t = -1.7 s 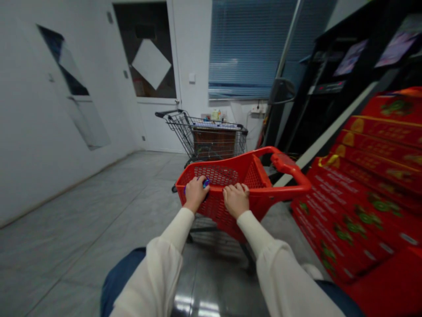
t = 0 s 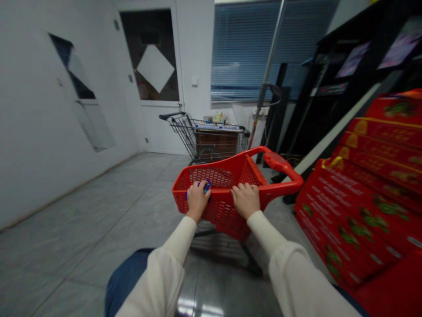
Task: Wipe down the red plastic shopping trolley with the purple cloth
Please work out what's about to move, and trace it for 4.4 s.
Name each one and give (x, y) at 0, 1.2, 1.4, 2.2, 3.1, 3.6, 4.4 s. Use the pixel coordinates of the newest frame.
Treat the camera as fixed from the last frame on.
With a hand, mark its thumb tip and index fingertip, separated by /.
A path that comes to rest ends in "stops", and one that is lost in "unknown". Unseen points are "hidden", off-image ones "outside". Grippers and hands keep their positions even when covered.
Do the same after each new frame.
red plastic shopping trolley: (229, 194) (228, 192) (231, 194) (225, 195) (216, 195) stops
purple cloth: (200, 189) (207, 187) (210, 186) (214, 188) (224, 187) (228, 187) (211, 183)
left hand: (210, 189)/(208, 183) (213, 189)/(212, 182) (217, 186)/(216, 181) (218, 186)/(218, 181) (228, 187)/(228, 181) (230, 186)/(228, 180) (218, 186)/(217, 179)
right hand: (232, 190)/(235, 193) (240, 202)/(237, 187) (250, 200)/(249, 186) (243, 198)/(241, 185) (239, 196)/(236, 182) (244, 195)/(242, 181) (242, 193)/(240, 181)

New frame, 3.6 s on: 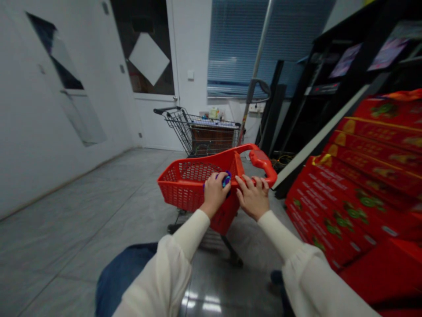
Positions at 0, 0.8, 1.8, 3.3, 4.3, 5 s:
red plastic shopping trolley: (211, 189) (213, 187) (211, 187) (217, 182) (221, 183) (219, 186)
purple cloth: (223, 182) (206, 179) (226, 180) (224, 177) (218, 174) (228, 177)
left hand: (224, 181)/(223, 176) (212, 181)/(212, 175) (231, 181)/(230, 175) (229, 174)/(230, 170) (223, 171)/(223, 166) (231, 175)/(232, 170)
right hand: (238, 190)/(236, 177) (236, 188)/(234, 176) (246, 184)/(244, 177) (265, 178)/(261, 167) (248, 179)/(244, 170) (244, 181)/(243, 170)

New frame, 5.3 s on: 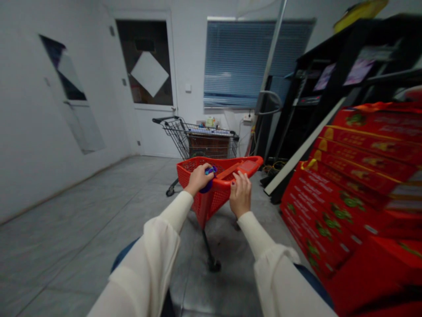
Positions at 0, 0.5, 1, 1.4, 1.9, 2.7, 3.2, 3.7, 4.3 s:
red plastic shopping trolley: (212, 190) (213, 189) (211, 187) (211, 187) (213, 185) (222, 185) stops
purple cloth: (208, 178) (209, 179) (210, 179) (215, 178) (204, 176) (205, 173) (211, 172) (205, 172) (199, 170)
left hand: (212, 174)/(213, 170) (213, 175)/(213, 171) (213, 176)/(213, 172) (217, 177)/(218, 172) (206, 175)/(208, 170) (217, 175)/(215, 168) (223, 175)/(220, 168) (218, 173)/(215, 166) (212, 170)/(210, 163)
right hand: (234, 183)/(233, 174) (240, 180)/(235, 173) (243, 177)/(237, 169) (239, 177)/(235, 168) (229, 174)/(227, 167) (231, 174)/(228, 167) (232, 174)/(228, 168) (229, 175)/(226, 168) (236, 175)/(232, 169)

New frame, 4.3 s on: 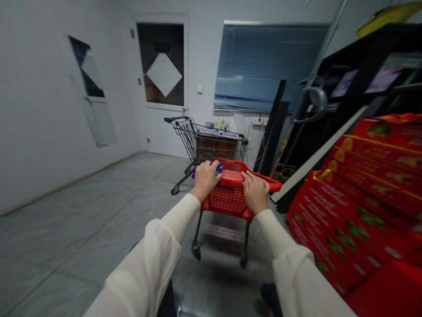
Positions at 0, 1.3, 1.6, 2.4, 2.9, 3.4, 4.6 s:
purple cloth: (208, 172) (219, 172) (209, 167) (207, 166) (209, 165) (213, 171) (200, 185)
left hand: (221, 172)/(219, 165) (229, 173)/(229, 166) (220, 169)/(220, 162) (217, 169)/(216, 162) (215, 170)/(214, 162) (220, 175)/(220, 167) (207, 195)/(215, 190)
right hand: (245, 180)/(241, 173) (241, 184)/(239, 175) (247, 184)/(243, 178) (232, 189)/(230, 178) (233, 192)/(230, 176) (234, 187)/(250, 172) (220, 190)/(218, 180)

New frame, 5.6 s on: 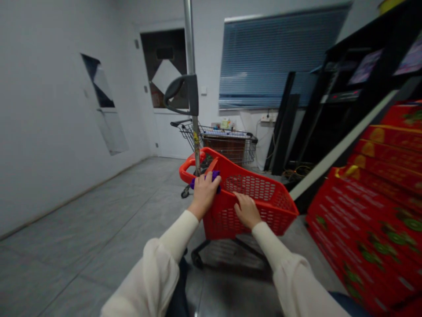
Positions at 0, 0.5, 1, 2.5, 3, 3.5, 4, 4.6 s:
purple cloth: (207, 181) (209, 181) (210, 182) (213, 185) (217, 187) (220, 187) (222, 189) (219, 187)
left hand: (217, 185)/(221, 179) (221, 187)/(220, 181) (222, 186)/(220, 182) (226, 189)/(223, 185) (226, 189)/(226, 187) (229, 189)/(228, 188) (232, 192)/(231, 190) (232, 193)/(231, 189)
right hand: (237, 203)/(233, 192) (235, 206)/(231, 192) (235, 208)/(231, 191) (238, 214)/(236, 196) (239, 213)/(237, 196) (238, 213)/(236, 197) (244, 215)/(241, 199) (250, 218)/(248, 203)

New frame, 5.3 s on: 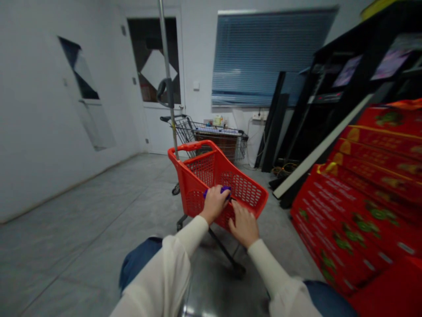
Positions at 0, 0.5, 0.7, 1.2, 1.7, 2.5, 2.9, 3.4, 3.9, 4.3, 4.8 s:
purple cloth: (220, 191) (222, 193) (211, 185) (212, 185) (217, 187) (217, 188) (218, 190) (209, 194) (207, 198) (190, 199) (191, 198)
left hand: (225, 196)/(225, 190) (228, 199)/(228, 193) (220, 193)/(221, 187) (220, 192)/(221, 186) (223, 195)/(224, 188) (220, 196)/(222, 189) (223, 200)/(225, 192) (213, 203)/(216, 196) (211, 207)/(214, 199) (197, 204)/(198, 197) (204, 201)/(203, 195)
right hand: (234, 218)/(232, 201) (235, 218)/(232, 203) (238, 219)/(235, 205) (240, 218)/(236, 206) (239, 213)/(234, 209) (228, 209)/(222, 206) (233, 207)/(231, 204) (221, 211)/(222, 210) (226, 211)/(227, 210) (214, 211)/(217, 212) (221, 210)/(219, 210)

